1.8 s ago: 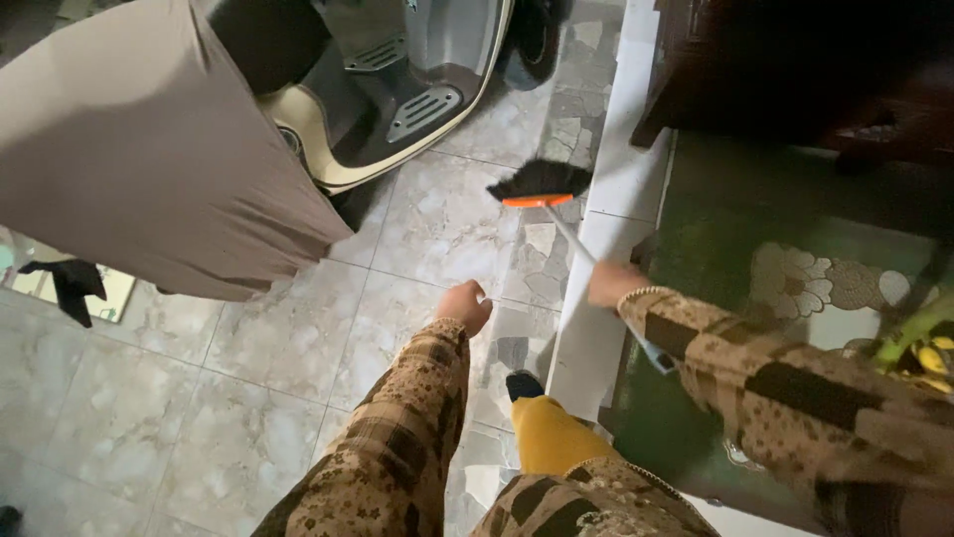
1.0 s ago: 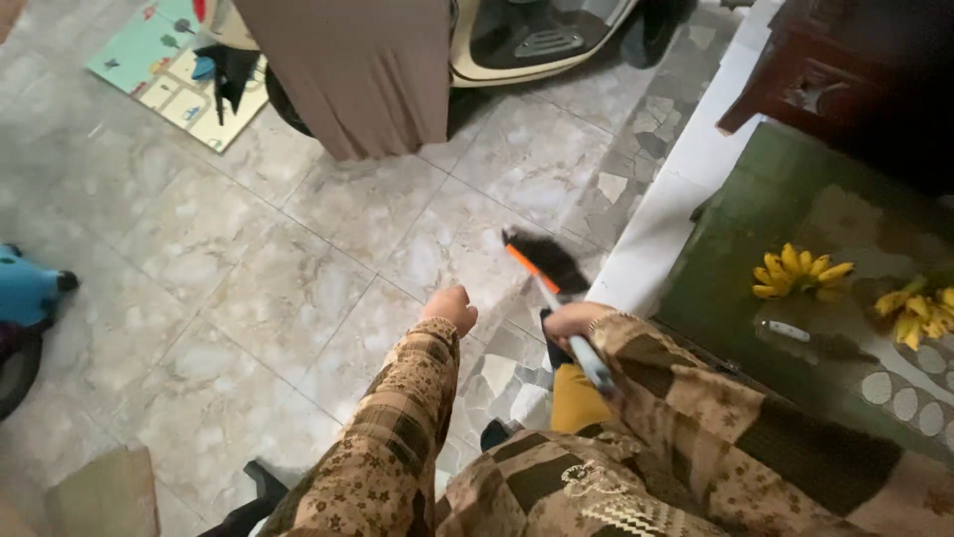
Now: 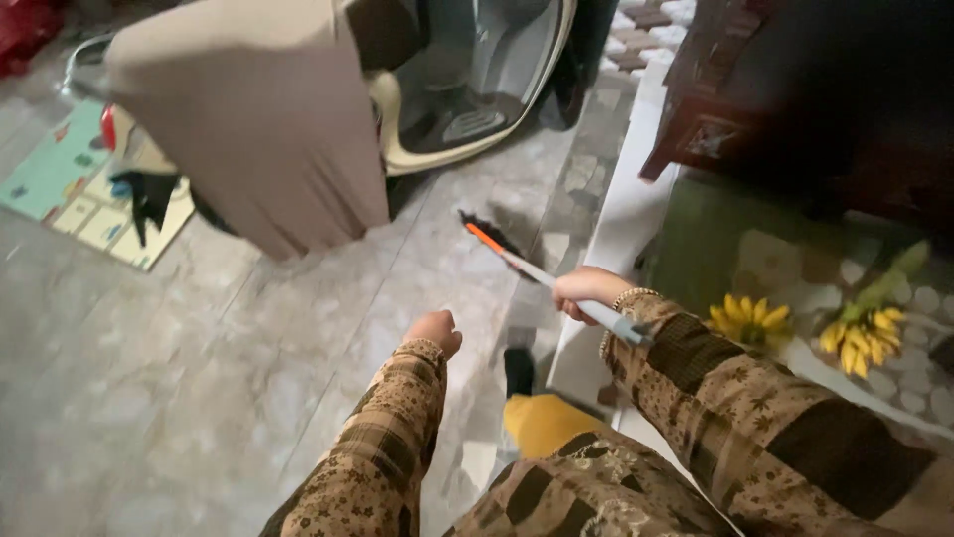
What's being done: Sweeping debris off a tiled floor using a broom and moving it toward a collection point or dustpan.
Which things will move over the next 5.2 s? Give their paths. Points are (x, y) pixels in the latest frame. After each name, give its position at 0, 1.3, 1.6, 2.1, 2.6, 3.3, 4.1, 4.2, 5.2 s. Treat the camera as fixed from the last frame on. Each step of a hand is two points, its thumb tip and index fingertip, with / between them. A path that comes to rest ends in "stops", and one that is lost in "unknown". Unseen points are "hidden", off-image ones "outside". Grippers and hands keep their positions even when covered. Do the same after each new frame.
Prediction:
broom with orange head, black bristles and grey handle: (534, 272) outside outside (637, 57) (594, 191) (563, 340) outside outside outside
left hand: (456, 336)/(449, 329) (600, 23)/(592, 25) (587, 31)/(579, 33) (564, 53)/(557, 55) (509, 180)/(500, 179) (386, 404)/(380, 398) outside outside outside
right hand: (552, 304)/(556, 307) outside/(672, 4) (666, 14)/(669, 18) (639, 87)/(642, 90) (628, 229)/(629, 230) (596, 379)/(602, 377) outside outside outside

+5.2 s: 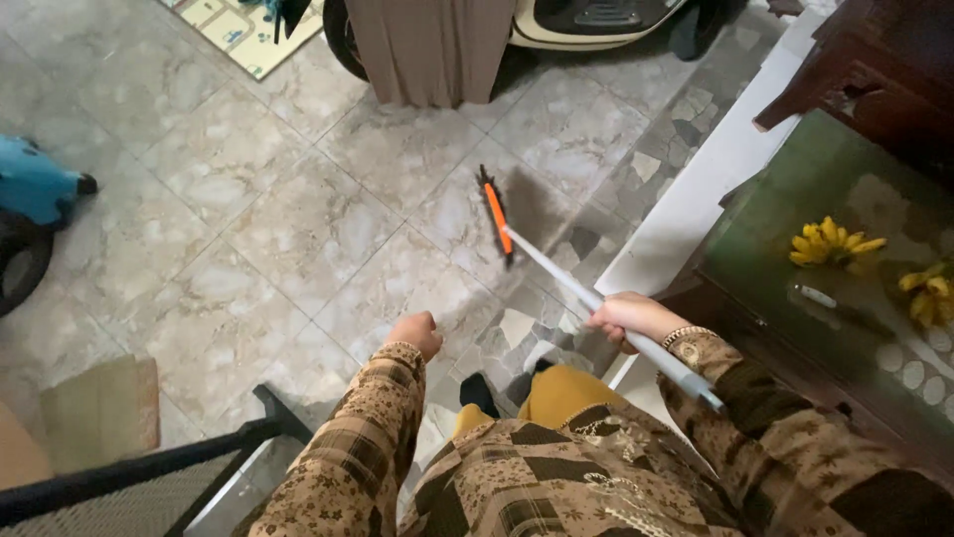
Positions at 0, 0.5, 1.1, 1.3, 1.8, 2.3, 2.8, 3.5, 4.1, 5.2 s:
broom with orange head, black bristles and grey handle: (566, 279) (647, 138) (612, 51) (566, 58) (533, 51) (575, 74) (410, 148) (483, 45) (439, 33) (274, 9)
left hand: (436, 335)/(430, 326) (473, 211)/(465, 211) (528, 135)/(518, 141) (526, 158)/(515, 164) (521, 150)/(514, 157) (471, 170)/(462, 175) (350, 265)/(344, 269) (367, 157)/(361, 160) (337, 139)/(333, 144) (234, 166)/(233, 173)
right hand: (590, 321)/(593, 322) (650, 169)/(653, 178) (619, 76)/(627, 71) (563, 86)/(573, 81) (551, 52)/(557, 44) (600, 99)/(604, 98) (419, 147)/(422, 137) (498, 57)/(513, 52) (435, 59)/(438, 57) (298, 30)/(304, 28)

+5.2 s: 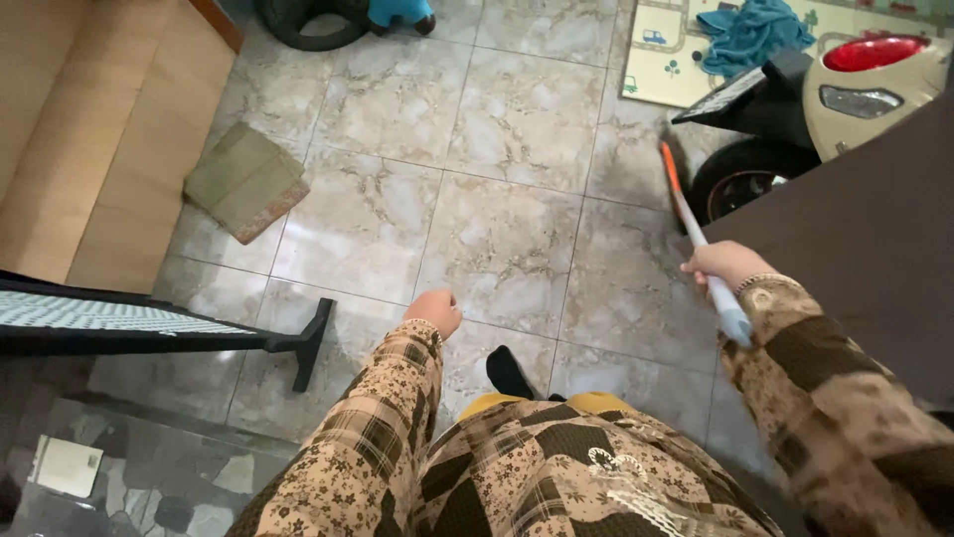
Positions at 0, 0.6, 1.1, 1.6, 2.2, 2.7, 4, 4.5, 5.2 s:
broom with orange head, black bristles and grey handle: (692, 227) (614, 200) (643, 274) (560, 233) (523, 281) (592, 215) (400, 143) outside (265, 16)
left hand: (456, 312)/(451, 305) (471, 302)/(467, 294) (475, 317)/(470, 308) (440, 340)/(435, 334) (437, 346)/(431, 341) (515, 306)/(503, 308) (422, 214)/(414, 218) (381, 196)/(377, 199) (310, 205)/(306, 211)
right hand: (682, 268)/(691, 277) (619, 218)/(630, 216) (625, 307)/(627, 314) (564, 253)/(567, 256) (575, 298)/(565, 303) (636, 203)/(640, 212) (432, 145)/(438, 137) outside (290, 11)/(293, 3)

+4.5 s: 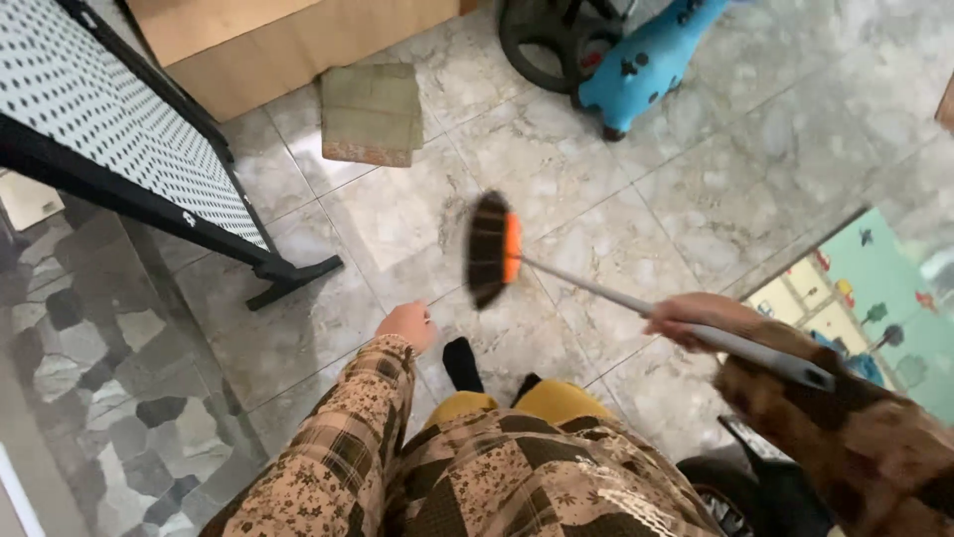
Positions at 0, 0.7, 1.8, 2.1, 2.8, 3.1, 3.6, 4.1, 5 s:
broom with orange head, black bristles and grey handle: (619, 298) (474, 155) (318, 42) (356, 102) (524, 152) (508, 70) outside outside outside
left hand: (430, 324)/(426, 318) (370, 276)/(364, 271) (307, 160)/(305, 163) (335, 153)/(335, 153) (333, 197)/(334, 195) (301, 183)/(300, 181) (320, 83)/(318, 85) (369, 31)/(367, 34) outside
right hand: (694, 333)/(672, 325) (497, 173)/(506, 169) (348, 49)/(349, 42) (379, 118)/(390, 111) (521, 196)/(525, 204) (521, 92)/(538, 91) outside outside outside

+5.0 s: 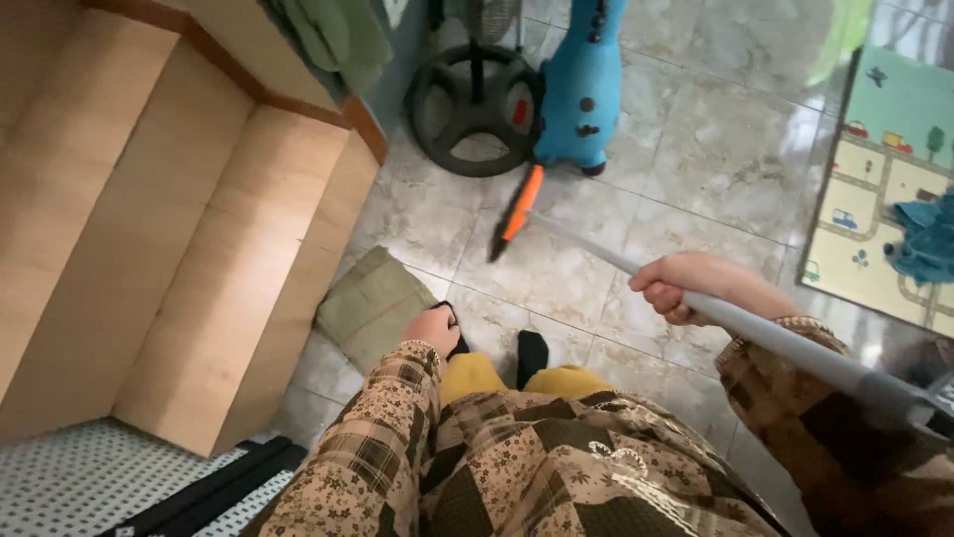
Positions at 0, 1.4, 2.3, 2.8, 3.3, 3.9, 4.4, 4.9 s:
broom with orange head, black bristles and grey handle: (634, 270) outside outside outside outside outside outside outside
left hand: (456, 329)/(449, 322) outside outside outside outside outside outside outside
right hand: (634, 279)/(657, 279) outside outside outside outside outside outside outside

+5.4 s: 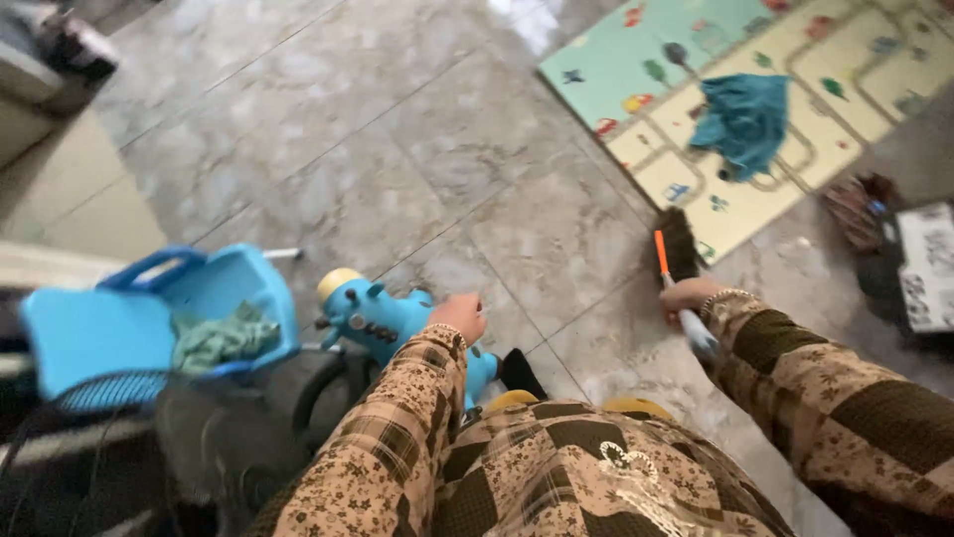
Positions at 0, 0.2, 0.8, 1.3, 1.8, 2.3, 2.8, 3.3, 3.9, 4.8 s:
broom with orange head, black bristles and grey handle: (675, 295) (622, 264) (644, 225) (657, 236) (545, 110) (629, 102) (530, 100) (531, 94) (540, 133) (582, 178)
left hand: (480, 317)/(475, 307) (445, 341)/(438, 333) (448, 321)/(445, 314) (462, 279)/(457, 276) (462, 271)/(455, 266) (472, 234)/(465, 234) (467, 302)/(460, 298) (482, 300)/(475, 301) (500, 296)/(494, 298) (479, 317)/(468, 321)
right hand: (664, 312)/(669, 321) (602, 250)/(605, 258) (634, 244)/(648, 248) (645, 205)/(649, 211) (544, 127)/(549, 126) (632, 132)/(649, 134) (520, 98)/(520, 106) (555, 104)/(563, 101) (556, 139)/(570, 128) (602, 176)/(600, 181)

